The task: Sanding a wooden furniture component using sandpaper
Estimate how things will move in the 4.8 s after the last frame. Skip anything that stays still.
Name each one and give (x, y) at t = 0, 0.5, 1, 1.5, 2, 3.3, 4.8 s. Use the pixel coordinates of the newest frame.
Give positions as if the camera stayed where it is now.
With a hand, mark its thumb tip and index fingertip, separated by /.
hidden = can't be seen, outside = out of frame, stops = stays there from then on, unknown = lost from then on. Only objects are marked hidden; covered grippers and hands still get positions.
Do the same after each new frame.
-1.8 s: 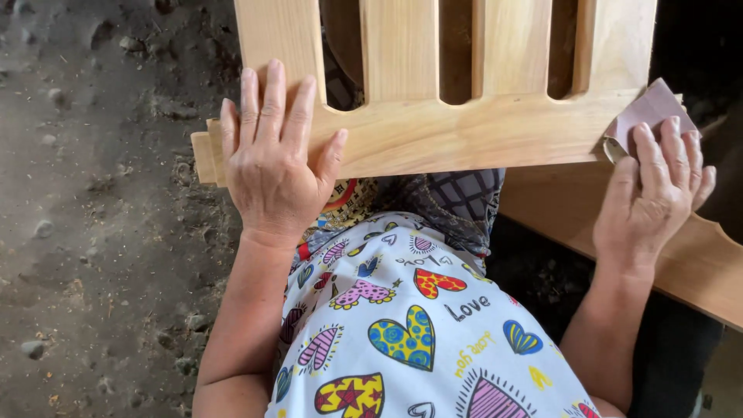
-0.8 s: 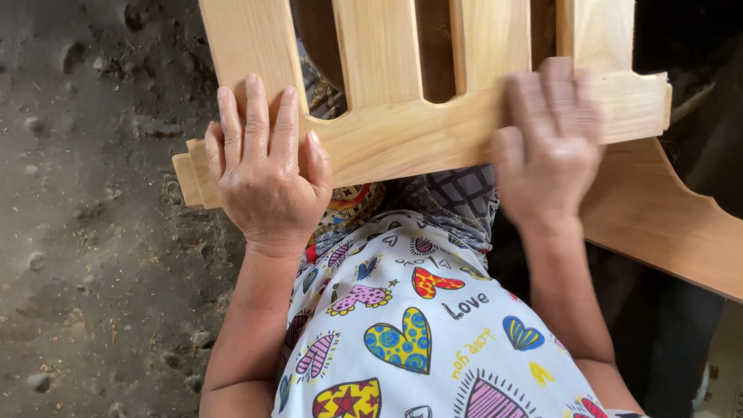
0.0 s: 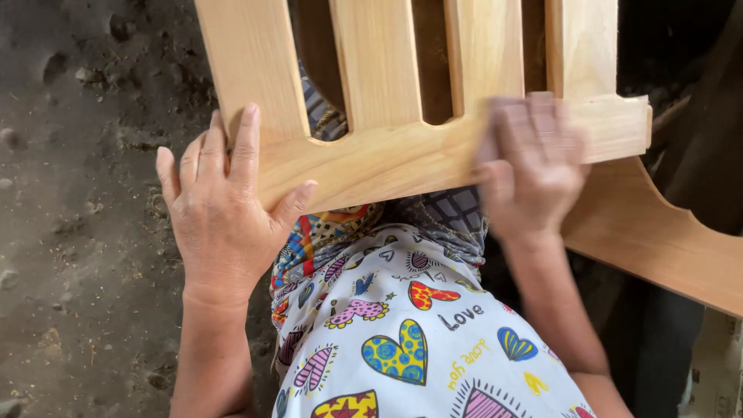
slatted light wooden panel: (418, 81) (421, 86) (422, 93) (417, 102) (390, 109) (415, 111) (425, 108)
folded reddish-brown sandpaper: (511, 130) (622, 129) (560, 134) (388, 192) (572, 138) (483, 166) (520, 127)
left hand: (315, 180)/(249, 109) (301, 163)/(252, 105) (297, 158)/(252, 104) (288, 158)/(250, 108) (271, 160)/(221, 116) (237, 164)/(213, 132) (237, 160)/(207, 123)
right hand: (496, 169)/(509, 113) (621, 151)/(639, 115) (561, 155)/(551, 127) (390, 209)/(386, 169) (552, 153)/(574, 117) (480, 190)/(471, 167) (516, 138)/(501, 127)

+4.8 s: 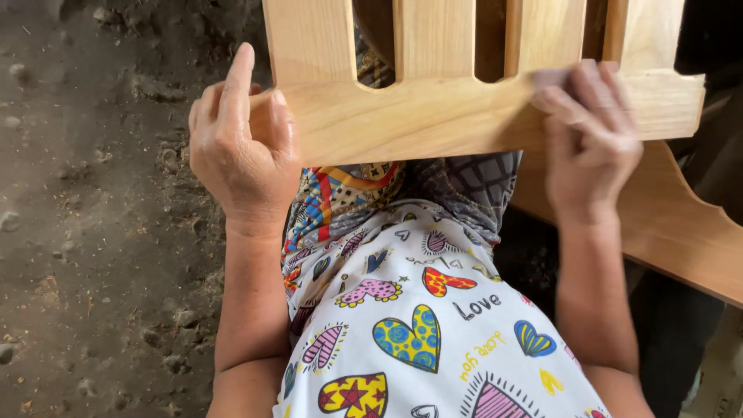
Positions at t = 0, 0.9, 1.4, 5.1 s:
slatted light wooden panel: (474, 56) (472, 9) (472, 13) (478, 38)
folded reddish-brown sandpaper: (562, 93) outside outside (358, 50)
left hand: (269, 95)/(242, 50) (261, 96)/(244, 51) (269, 86)/(263, 73) (351, 83)/(364, 44)
right hand: (556, 105)/(541, 92) outside outside (599, 119)/(671, 113)

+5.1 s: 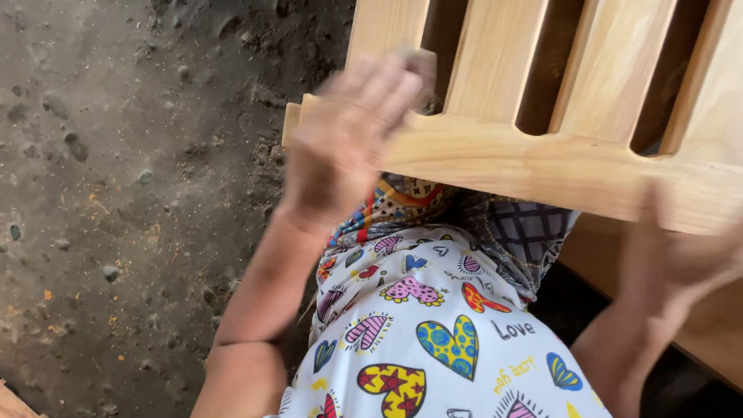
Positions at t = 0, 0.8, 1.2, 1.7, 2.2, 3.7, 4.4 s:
slatted light wooden panel: (540, 87) (547, 82) (543, 76) (552, 69) (554, 73) (548, 85) (558, 84)
folded reddish-brown sandpaper: (406, 79) (355, 102) (389, 35) (378, 149) outside (380, 24) hidden
left hand: (399, 104)/(408, 75) (373, 129)/(367, 93) (419, 46)/(424, 21) (387, 165)/(412, 141) (442, 16)/outside (398, 51)/(415, 11) outside
right hand: (656, 184)/(741, 191) (512, 203)/(503, 164) (505, 195)/(502, 161) (510, 192)/(511, 151) (514, 194)/(511, 156) (514, 193)/(512, 160) (504, 198)/(517, 158)

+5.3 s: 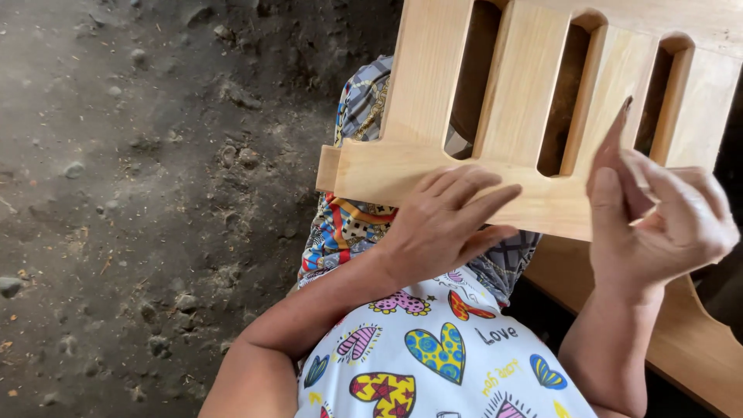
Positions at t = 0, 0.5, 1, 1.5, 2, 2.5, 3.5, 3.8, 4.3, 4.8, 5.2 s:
slatted light wooden panel: (551, 102) (542, 96) (537, 93) (521, 94) (518, 95) (539, 89) (534, 94) (532, 90) (533, 98) (539, 99) (542, 99)
folded reddish-brown sandpaper: (615, 157) (509, 125) (496, 124) (507, 23) (507, 26) (510, 125) (539, 12) (508, 130) (508, 13) (622, 165) (614, 69)
left hand: (514, 233)/(519, 188) (474, 204)/(484, 196) (470, 204)/(483, 192) (473, 196)/(476, 193) (471, 196)/(475, 194) (476, 206)/(481, 199) (473, 204)/(486, 194) stops
right hand: (610, 165)/(632, 157) (497, 149)/(490, 129) (477, 159)/(478, 134) (493, 43)/(481, 34) (500, 57)/(484, 49) (497, 152)/(496, 132) (528, 21)/(567, 48) (491, 161)/(495, 144) (496, 25)/(495, 8) (607, 191)/(606, 177) (603, 92)/(600, 77)

